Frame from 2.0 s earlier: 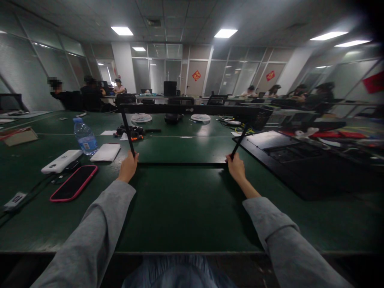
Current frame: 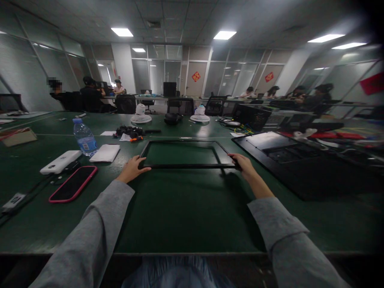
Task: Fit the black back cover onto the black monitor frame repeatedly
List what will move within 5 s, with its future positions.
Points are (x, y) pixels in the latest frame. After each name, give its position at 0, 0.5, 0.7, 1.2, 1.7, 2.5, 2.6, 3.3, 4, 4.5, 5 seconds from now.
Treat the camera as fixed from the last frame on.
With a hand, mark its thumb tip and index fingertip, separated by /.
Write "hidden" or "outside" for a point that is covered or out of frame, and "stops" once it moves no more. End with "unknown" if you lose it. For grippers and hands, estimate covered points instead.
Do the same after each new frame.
black monitor frame: (184, 154) (195, 150) (192, 130) (160, 114) (183, 134) (183, 140) (179, 150) (178, 168) (192, 144) (198, 134) (197, 138)
left hand: (149, 166)/(146, 159) (155, 160)/(149, 160) (148, 150)/(145, 155) (130, 143)/(137, 153) (145, 147)/(148, 159) (144, 148)/(148, 156) (145, 151)/(148, 157) (141, 159)/(144, 162) (148, 151)/(147, 149) (168, 172)/(168, 158) (166, 171)/(167, 163)

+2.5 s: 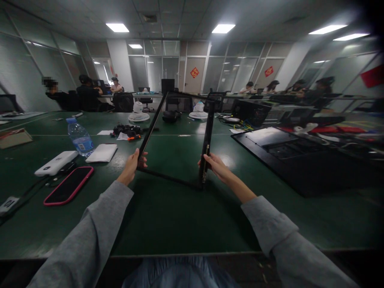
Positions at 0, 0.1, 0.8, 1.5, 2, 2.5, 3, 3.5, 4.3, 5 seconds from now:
black monitor frame: (181, 138) (177, 148) (176, 166) (190, 141) (196, 132) (195, 135) (189, 137) (189, 137) (187, 137) (184, 141)
left hand: (141, 147)/(146, 155) (142, 150)/(145, 156) (138, 158)/(141, 162) (145, 150)/(144, 148) (165, 171)/(165, 157) (164, 170)/(165, 161) (168, 172)/(166, 165) stops

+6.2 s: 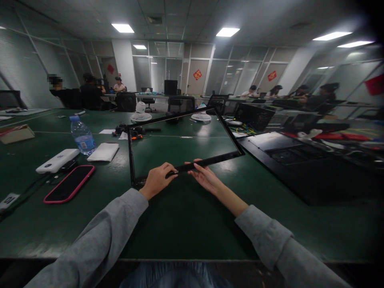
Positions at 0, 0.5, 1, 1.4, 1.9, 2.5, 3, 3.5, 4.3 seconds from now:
black monitor frame: (181, 144) (187, 135) (192, 127) (191, 130) (193, 126) (196, 120) (202, 126) (190, 142) (196, 158)
left hand: (177, 175)/(175, 172) (175, 175)/(174, 164) (172, 171)/(171, 165) (172, 170)/(171, 167) (173, 174)/(171, 166) (173, 175)/(172, 166) (159, 162)/(165, 155) (141, 154)/(139, 141) (152, 160)/(149, 160)
right hand: (195, 165)/(196, 161) (198, 163)/(200, 158) (202, 160)/(205, 156) (202, 161)/(205, 156) (202, 161)/(206, 156) (204, 159)/(207, 155) (213, 155)/(217, 151) (220, 154)/(222, 151) (237, 144)/(238, 147)

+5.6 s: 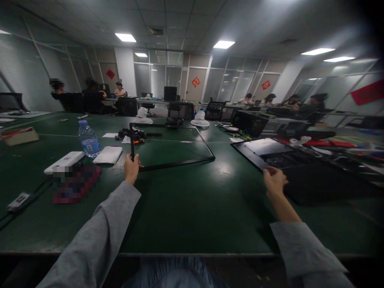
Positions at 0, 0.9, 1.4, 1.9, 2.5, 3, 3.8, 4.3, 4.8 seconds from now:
black monitor frame: (169, 145) (190, 126) (193, 113) (189, 144) (189, 150) (187, 149) (186, 157) stops
black monitor back cover: (290, 166) hidden hidden hidden (187, 156) stops
left hand: (138, 154)/(135, 153) (144, 153)/(144, 156) (140, 151)/(141, 154) (143, 150)/(141, 154) (144, 153)/(142, 156) (143, 155)/(143, 156) (143, 158)/(143, 160) (144, 157)/(145, 158) (147, 159)/(146, 158)

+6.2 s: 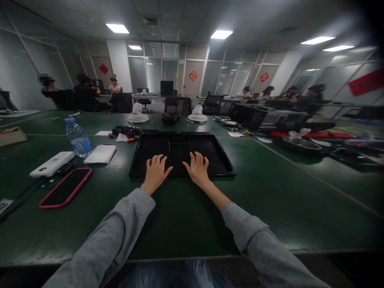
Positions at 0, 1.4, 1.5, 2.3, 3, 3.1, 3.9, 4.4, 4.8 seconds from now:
left hand: (171, 167)/(168, 157) (136, 156)/(136, 157) stops
right hand: (184, 162)/(189, 149) (224, 156)/(223, 161) (225, 156)/(223, 159) (225, 155)/(224, 162) (225, 156)/(223, 160) (225, 156)/(223, 160) (225, 159)/(226, 156) (228, 157)/(230, 154) (224, 155)/(230, 149)

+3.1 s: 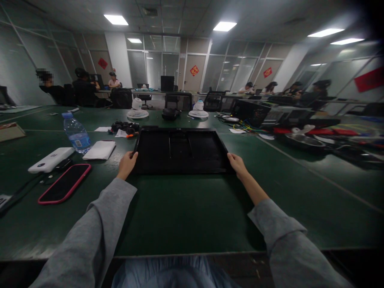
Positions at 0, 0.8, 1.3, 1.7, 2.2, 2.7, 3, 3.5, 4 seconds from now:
left hand: (137, 153)/(135, 153) (137, 154)/(134, 152) (137, 154)/(134, 152) (136, 154)/(134, 152) (137, 154)/(134, 152) (136, 154)/(134, 152) (136, 153)/(134, 152) (131, 151)/(131, 154) (123, 150)/(128, 154)
right hand: (227, 153)/(224, 156) (226, 155)/(227, 153) (230, 154)/(231, 151) (226, 151)/(232, 145) (198, 161)/(203, 147) (193, 164)/(197, 151) (201, 158)/(206, 146) (228, 154)/(232, 151) (219, 159)/(221, 153)

